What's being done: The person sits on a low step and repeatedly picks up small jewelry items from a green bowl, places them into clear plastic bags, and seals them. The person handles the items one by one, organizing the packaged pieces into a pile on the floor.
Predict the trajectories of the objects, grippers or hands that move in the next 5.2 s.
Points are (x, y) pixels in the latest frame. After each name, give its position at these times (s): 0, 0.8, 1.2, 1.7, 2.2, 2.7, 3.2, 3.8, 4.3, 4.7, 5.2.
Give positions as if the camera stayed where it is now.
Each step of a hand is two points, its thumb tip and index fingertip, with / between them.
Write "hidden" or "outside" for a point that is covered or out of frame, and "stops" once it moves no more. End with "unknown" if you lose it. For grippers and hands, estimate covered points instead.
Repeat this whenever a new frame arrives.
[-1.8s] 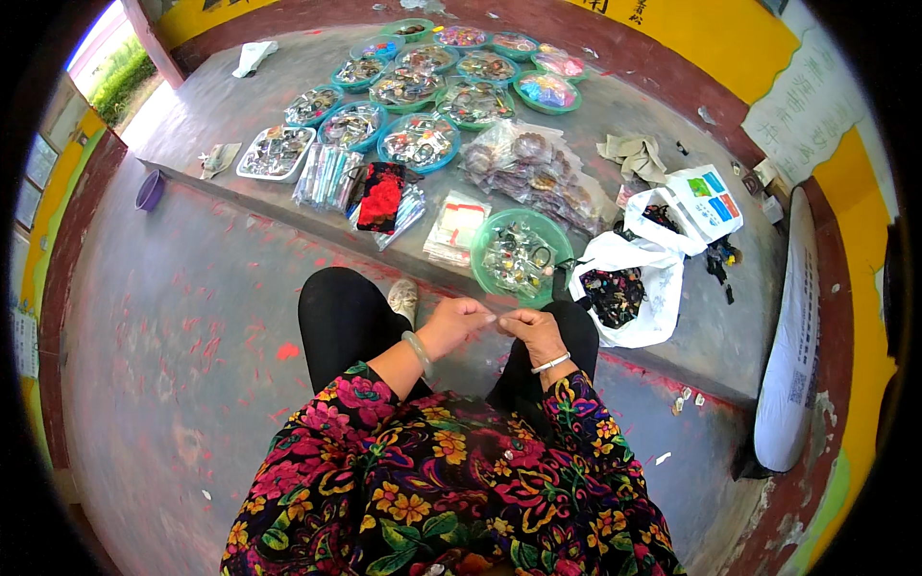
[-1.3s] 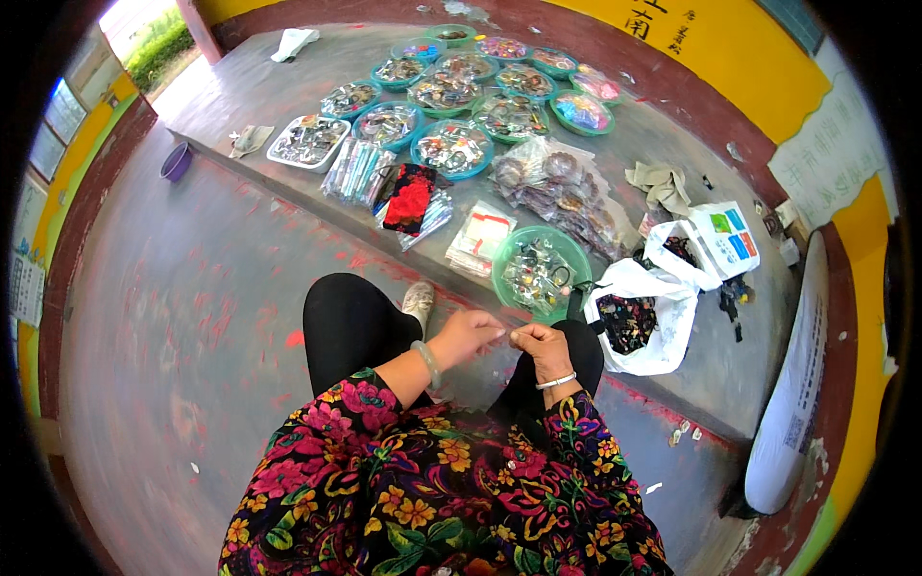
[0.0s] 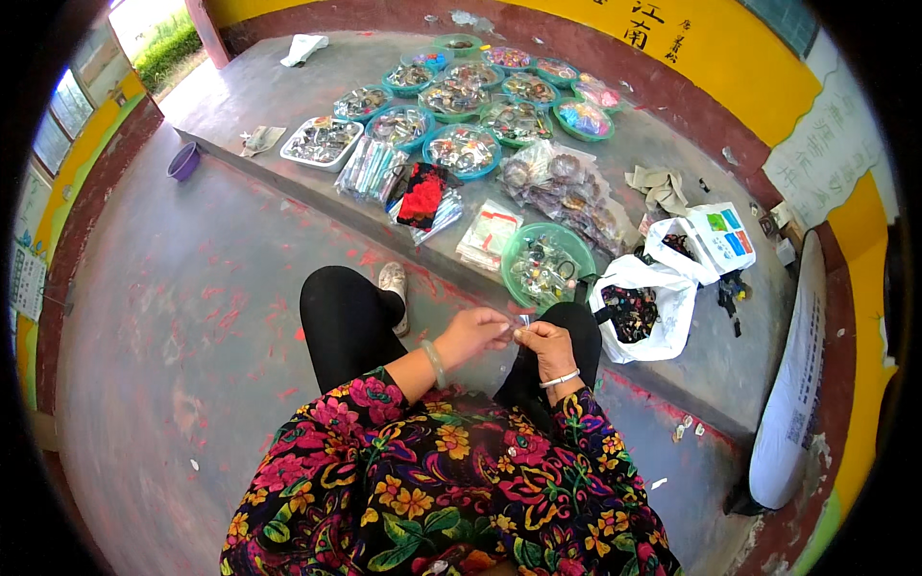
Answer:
small clear plastic bag: (517, 328) (520, 315) (509, 324) (506, 322) (506, 331) (512, 317) (490, 334) (496, 343) (503, 331) (496, 338) (502, 333)
left hand: (504, 325)/(510, 325) (494, 312)/(505, 308) (497, 319)/(502, 319) (496, 316)/(498, 315) (502, 319)/(506, 325) (494, 315)/(499, 321) (489, 335)/(485, 329) (490, 338)/(487, 338) (498, 332)/(495, 321) (493, 330)/(494, 333) (489, 323)/(491, 324)
right hand: (519, 333)/(518, 336) (529, 321)/(530, 319) (514, 334)/(515, 324) (534, 312)/(528, 309) (529, 314)/(520, 321) (539, 307)/(527, 315) (499, 343)/(497, 335) (499, 355)/(500, 347) (510, 329)/(505, 336) (511, 341)/(501, 342) (517, 331)/(518, 325)

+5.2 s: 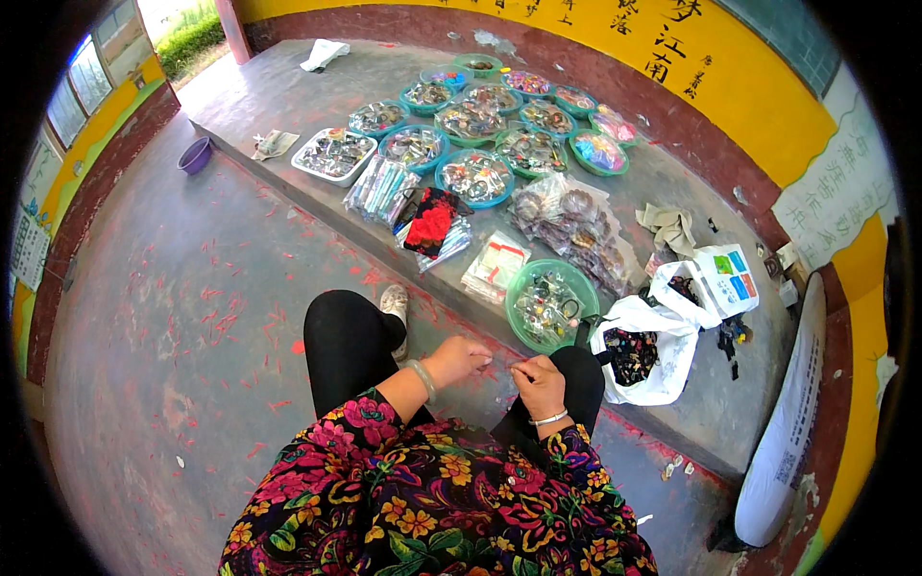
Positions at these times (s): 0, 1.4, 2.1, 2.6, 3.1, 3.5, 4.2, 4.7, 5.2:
right hand: (516, 370)/(517, 364) (514, 377)/(509, 372) (518, 370)/(512, 369) (520, 368)/(513, 365) (523, 364)/(514, 361) (524, 364)/(521, 356) (510, 374)/(509, 349) (508, 378)/(503, 354) (616, 358)/(617, 348)

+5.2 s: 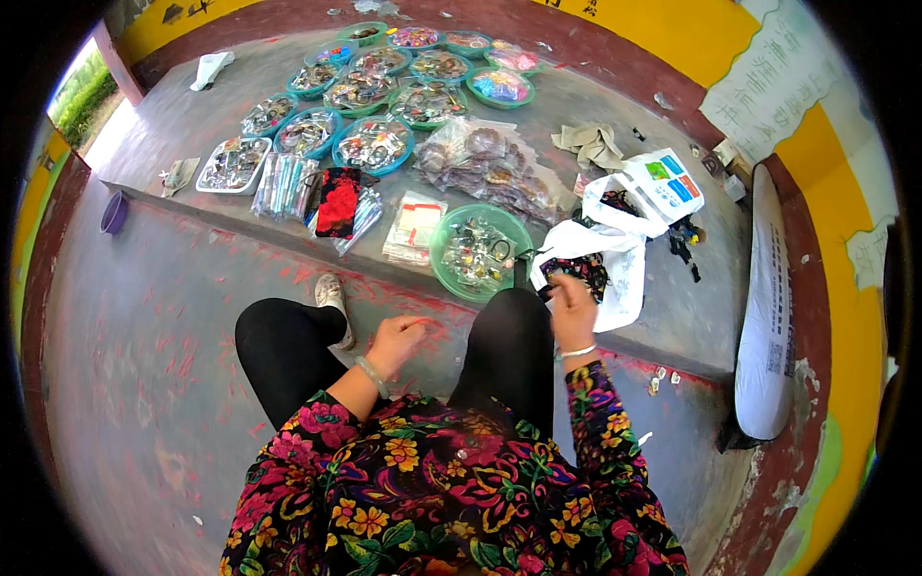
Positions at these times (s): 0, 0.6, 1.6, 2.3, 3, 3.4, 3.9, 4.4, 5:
black hair ties with beads: hidden hidden (582, 255) (453, 300) (447, 314) (446, 324) (454, 323) (451, 320) (443, 323)
left hand: (423, 326)/(435, 323) (419, 333)/(430, 332) (428, 331)/(440, 329) (432, 325)/(443, 327) (434, 327)/(444, 330) (439, 331)/(446, 337) (435, 325)/(449, 328) (448, 342)/(457, 329) (447, 340)/(451, 330)
right hand: (558, 291)/(556, 280) (575, 302)/(580, 298) (606, 260)/(594, 264) (463, 308)/(460, 293) (452, 323)/(449, 302) (452, 329)/(443, 306) (455, 330)/(446, 301) (458, 324)/(452, 293) (451, 326)/(438, 297)

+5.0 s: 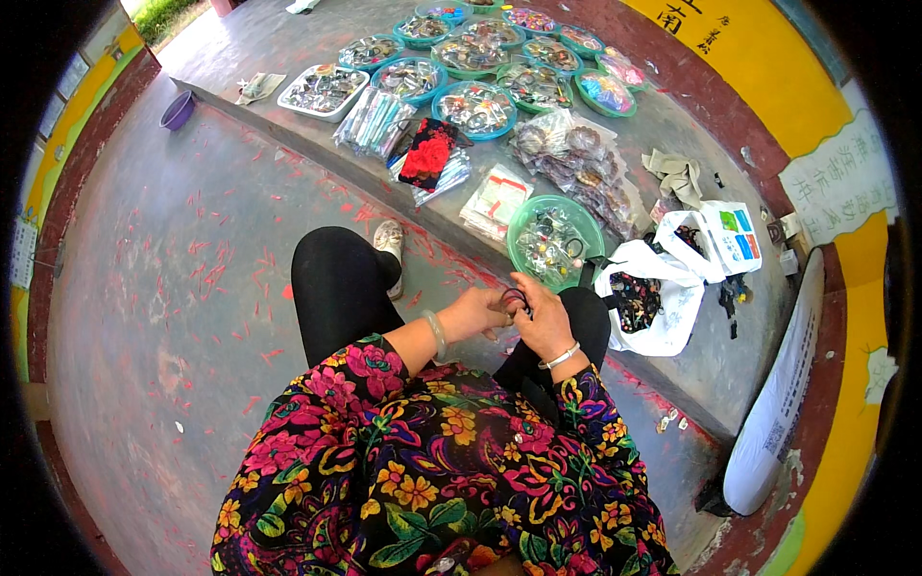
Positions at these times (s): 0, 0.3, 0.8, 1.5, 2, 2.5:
right hand: (521, 307)/(517, 274) (514, 312)/(506, 280) (537, 308)/(531, 270) (515, 315)/(506, 280) (521, 304)/(519, 296) (524, 307)/(520, 303)

